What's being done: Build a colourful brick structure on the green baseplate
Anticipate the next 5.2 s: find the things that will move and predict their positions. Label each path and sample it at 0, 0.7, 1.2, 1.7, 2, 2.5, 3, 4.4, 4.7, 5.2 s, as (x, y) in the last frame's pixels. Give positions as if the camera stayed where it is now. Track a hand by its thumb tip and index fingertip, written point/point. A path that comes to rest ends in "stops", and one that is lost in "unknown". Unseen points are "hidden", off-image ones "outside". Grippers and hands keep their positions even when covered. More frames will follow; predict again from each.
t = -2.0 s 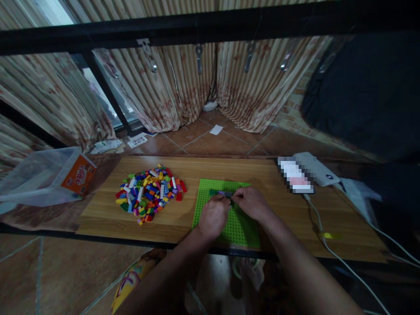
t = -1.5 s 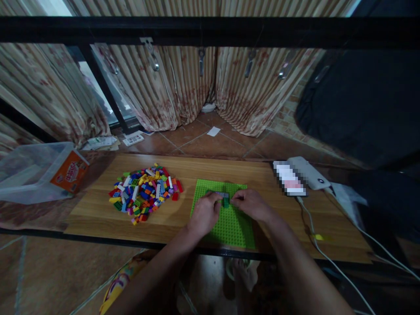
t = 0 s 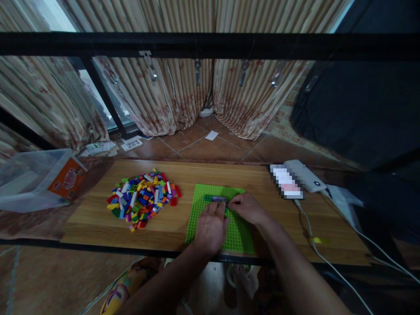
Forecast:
left hand: (227, 217)/(225, 203) (222, 217)/(226, 208) (204, 198)/(209, 190) (205, 202)/(211, 200) (207, 200)/(214, 199) (190, 189)/(195, 183) (116, 205)/(106, 207) (203, 208)/(210, 191) (201, 208)/(207, 191) (205, 207)/(207, 191)
right hand: (230, 205)/(227, 209) (229, 206)/(227, 211) (224, 203)/(223, 194) (224, 208)/(216, 200) (226, 206)/(218, 198) (225, 204)/(222, 196) (227, 203)/(224, 196) (225, 201)/(221, 197) (221, 199)/(218, 194) (212, 205)/(209, 200)

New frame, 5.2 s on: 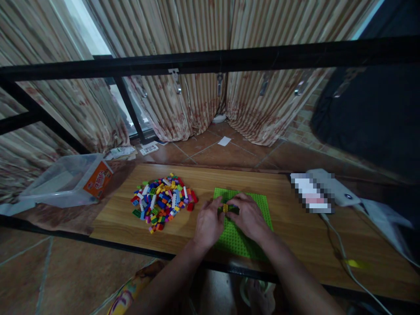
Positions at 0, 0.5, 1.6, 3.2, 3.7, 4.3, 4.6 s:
left hand: (221, 214)/(224, 198) (221, 213)/(223, 196) (223, 202)/(221, 194) unknown
right hand: (229, 213)/(226, 207) (230, 213)/(226, 207) (230, 210)/(226, 209) (246, 199)/(241, 197) (247, 198)/(242, 198) (255, 202)/(253, 204) (248, 209)/(250, 214)

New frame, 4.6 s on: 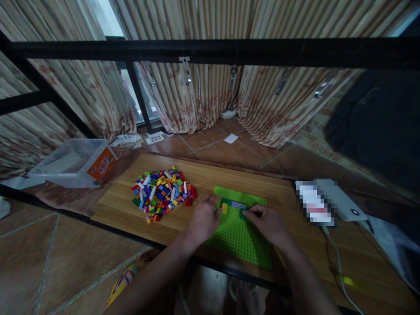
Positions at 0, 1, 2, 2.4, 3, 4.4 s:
left hand: (220, 210)/(223, 200) (237, 233)/(229, 205) (231, 232)/(226, 207) (233, 232)/(226, 207) (179, 183)/(183, 175) (187, 182)/(191, 179)
right hand: (245, 211)/(247, 216) (241, 213)/(246, 221) (244, 207)/(243, 212) (244, 206)/(244, 210) (246, 199)/(245, 201) (251, 191)/(251, 194)

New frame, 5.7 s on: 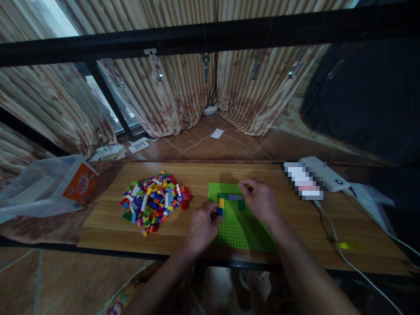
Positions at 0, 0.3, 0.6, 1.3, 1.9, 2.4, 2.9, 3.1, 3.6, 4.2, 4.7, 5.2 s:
left hand: (219, 218)/(221, 208) (219, 221)/(222, 211) (220, 221)/(224, 212) (216, 214)/(219, 211) (219, 221)/(219, 218) (218, 220)/(220, 218) (220, 221)/(217, 215) (220, 222)/(217, 216) (220, 208)/(215, 212) (222, 211)/(216, 209) (215, 204)/(213, 206) (145, 194)/(150, 187)
right hand: (241, 185)/(238, 188) (241, 186)/(237, 188) (242, 185)/(238, 188) (228, 211)/(229, 220) (222, 209)/(224, 219) (222, 209)/(224, 220) (220, 211)/(225, 219) (222, 210)/(227, 218) (247, 189)/(250, 200) (239, 206)/(251, 215) (249, 206)/(252, 209) (241, 194)/(247, 204)

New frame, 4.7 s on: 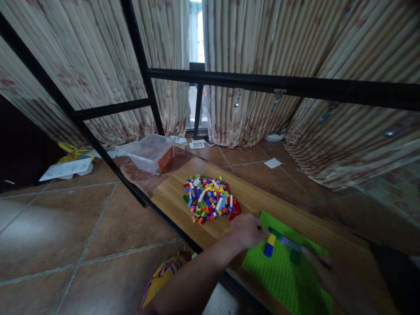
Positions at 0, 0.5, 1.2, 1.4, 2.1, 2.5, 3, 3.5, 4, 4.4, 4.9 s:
long yellow brick: hidden hidden hidden hidden hidden (295, 244) (325, 261) (287, 258) (283, 255) (282, 256) hidden
left hand: (269, 233)/(263, 233) (208, 186)/(211, 183) (212, 190)/(214, 189) (214, 190)/(214, 190) unknown
right hand: (306, 261)/(306, 266) (302, 241)/(305, 256) (303, 240)/(303, 252) (302, 241)/(303, 253) (281, 241)/(280, 224) (295, 250)/(289, 246) (326, 265)/(320, 264) (287, 261)/(284, 262) (282, 259)/(280, 261) (281, 258)/(279, 261) (281, 259)/(276, 262)

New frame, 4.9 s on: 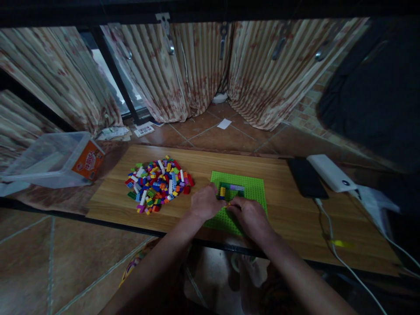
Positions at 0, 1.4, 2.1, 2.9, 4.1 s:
left hand: (225, 202)/(217, 194) (250, 229)/(236, 198) (213, 191)/(210, 176) (118, 189)/(120, 194) (135, 183)/(132, 186)
right hand: (230, 206)/(228, 210) (250, 183)/(247, 187) (236, 183)/(237, 184) (229, 189)/(231, 188) (254, 176)/(251, 178)

